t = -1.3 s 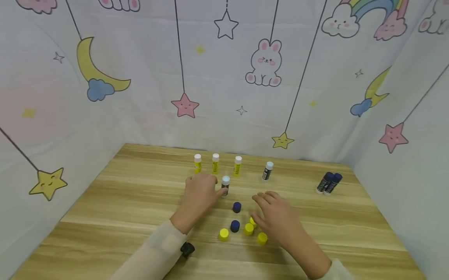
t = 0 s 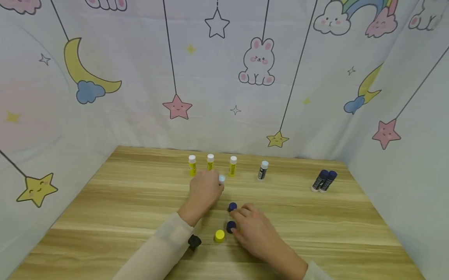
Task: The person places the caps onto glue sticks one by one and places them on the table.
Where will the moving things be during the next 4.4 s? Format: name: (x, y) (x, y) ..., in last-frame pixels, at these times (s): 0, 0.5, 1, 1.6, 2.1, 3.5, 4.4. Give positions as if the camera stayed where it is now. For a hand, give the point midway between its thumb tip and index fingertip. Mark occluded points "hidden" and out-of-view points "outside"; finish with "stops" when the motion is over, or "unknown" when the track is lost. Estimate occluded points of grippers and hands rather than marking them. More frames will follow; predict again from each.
dark blue glue stick: (222, 182) (220, 180) (221, 178) (220, 176) (221, 173) (217, 193) (220, 193)
dark blue cap: (231, 226) (231, 228) (230, 228) (230, 226) (231, 214) (232, 193) (234, 194)
left hand: (215, 185) (216, 180) (219, 177) (219, 176) (220, 173) (216, 191) (217, 191)
right hand: (226, 220) (225, 226) (224, 226) (224, 224) (225, 213) (229, 192) (231, 193)

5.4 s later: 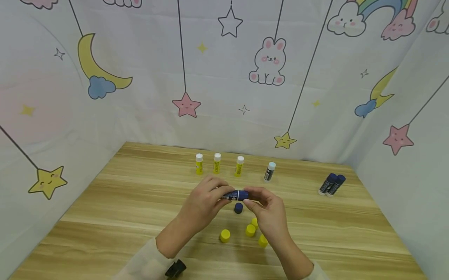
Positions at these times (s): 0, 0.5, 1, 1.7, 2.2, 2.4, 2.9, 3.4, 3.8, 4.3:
dark blue glue stick: (229, 195) (230, 195) (231, 196) (233, 197) (234, 196) (234, 196) (236, 197) (245, 195) (255, 193) (284, 188)
dark blue cap: (243, 195) (244, 194) (243, 195) (246, 196) (246, 196) (246, 196) (252, 194) (264, 192) (274, 191) (299, 184)
left hand: (229, 195) (230, 194) (231, 195) (232, 196) (233, 196) (233, 197) (233, 197) (229, 197) (226, 197) (220, 195)
right hand: (240, 194) (240, 193) (240, 194) (242, 195) (241, 195) (241, 194) (248, 192) (259, 190) (269, 189) (294, 182)

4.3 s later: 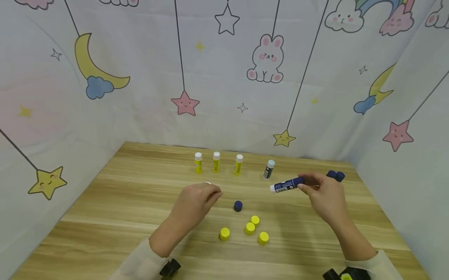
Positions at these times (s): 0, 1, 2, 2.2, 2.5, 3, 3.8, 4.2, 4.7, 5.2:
dark blue glue stick: (283, 186) (319, 183) stops
dark blue cap: (298, 182) (324, 174) stops
left hand: (219, 194) (210, 193) (212, 191) (212, 191) (212, 192) (217, 194) (224, 197) (227, 199) (230, 200) (234, 201)
right hand: (293, 180) (316, 172) (318, 172) (318, 172) (315, 170) (296, 172) (279, 176) (275, 175) (268, 173) (262, 171)

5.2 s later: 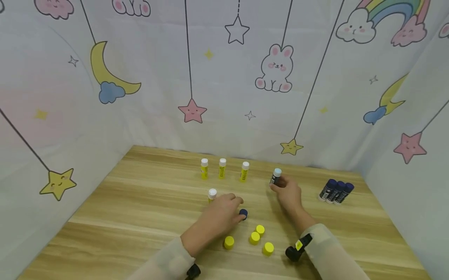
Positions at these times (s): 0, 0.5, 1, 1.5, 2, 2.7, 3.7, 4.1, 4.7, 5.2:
dark blue glue stick: (276, 177) (275, 178) (277, 180) (277, 179) (273, 183) (273, 190) (265, 200) (264, 205) (263, 207) (257, 209)
dark blue cap: (243, 214) (243, 213) (244, 214) (245, 215) (245, 215) (239, 208) (224, 201) (224, 198) (226, 199) (233, 204)
left hand: (240, 208) (243, 212) (244, 214) (244, 215) (243, 215) (239, 208) (222, 201) (222, 198) (223, 198) (230, 203)
right hand: (268, 179) (268, 180) (271, 179) (271, 181) (266, 186) (264, 192) (259, 201) (259, 205) (260, 207) (255, 208)

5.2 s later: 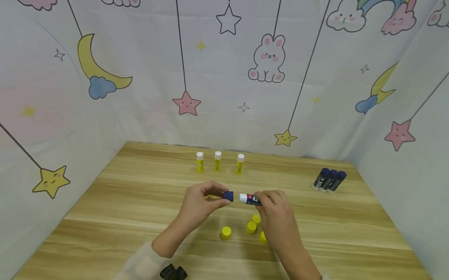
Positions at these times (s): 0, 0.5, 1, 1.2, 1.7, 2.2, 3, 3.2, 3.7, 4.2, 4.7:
dark blue cap: (228, 196) (231, 199) (234, 200) (233, 200) (235, 202) (236, 202) (238, 201) (238, 200) (238, 199) stops
left hand: (225, 196) (228, 199) (231, 199) (231, 200) (232, 201) (233, 202) (236, 201) (236, 201) (236, 199) (235, 198) (239, 196)
right hand: (251, 199) (248, 200) (248, 201) (248, 201) (246, 201) (247, 202) (248, 200) (248, 200) (248, 199) (236, 200) (237, 198)

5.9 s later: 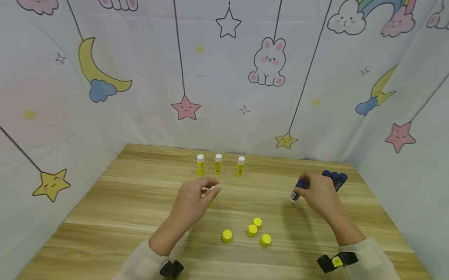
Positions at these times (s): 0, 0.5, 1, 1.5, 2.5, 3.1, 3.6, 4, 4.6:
dark blue glue stick: (297, 193) (310, 180) (310, 181) (312, 183) (315, 181) stops
dark blue cap: (302, 184) (316, 171) (314, 171) (316, 172) stops
left hand: (217, 186) (205, 183) (202, 184) (199, 189) (200, 191) (205, 192) (208, 195) (210, 195) (212, 194)
right hand: (292, 183) (305, 172) (308, 170) (310, 173) (289, 183) (280, 191) (275, 195) (273, 196) (270, 205)

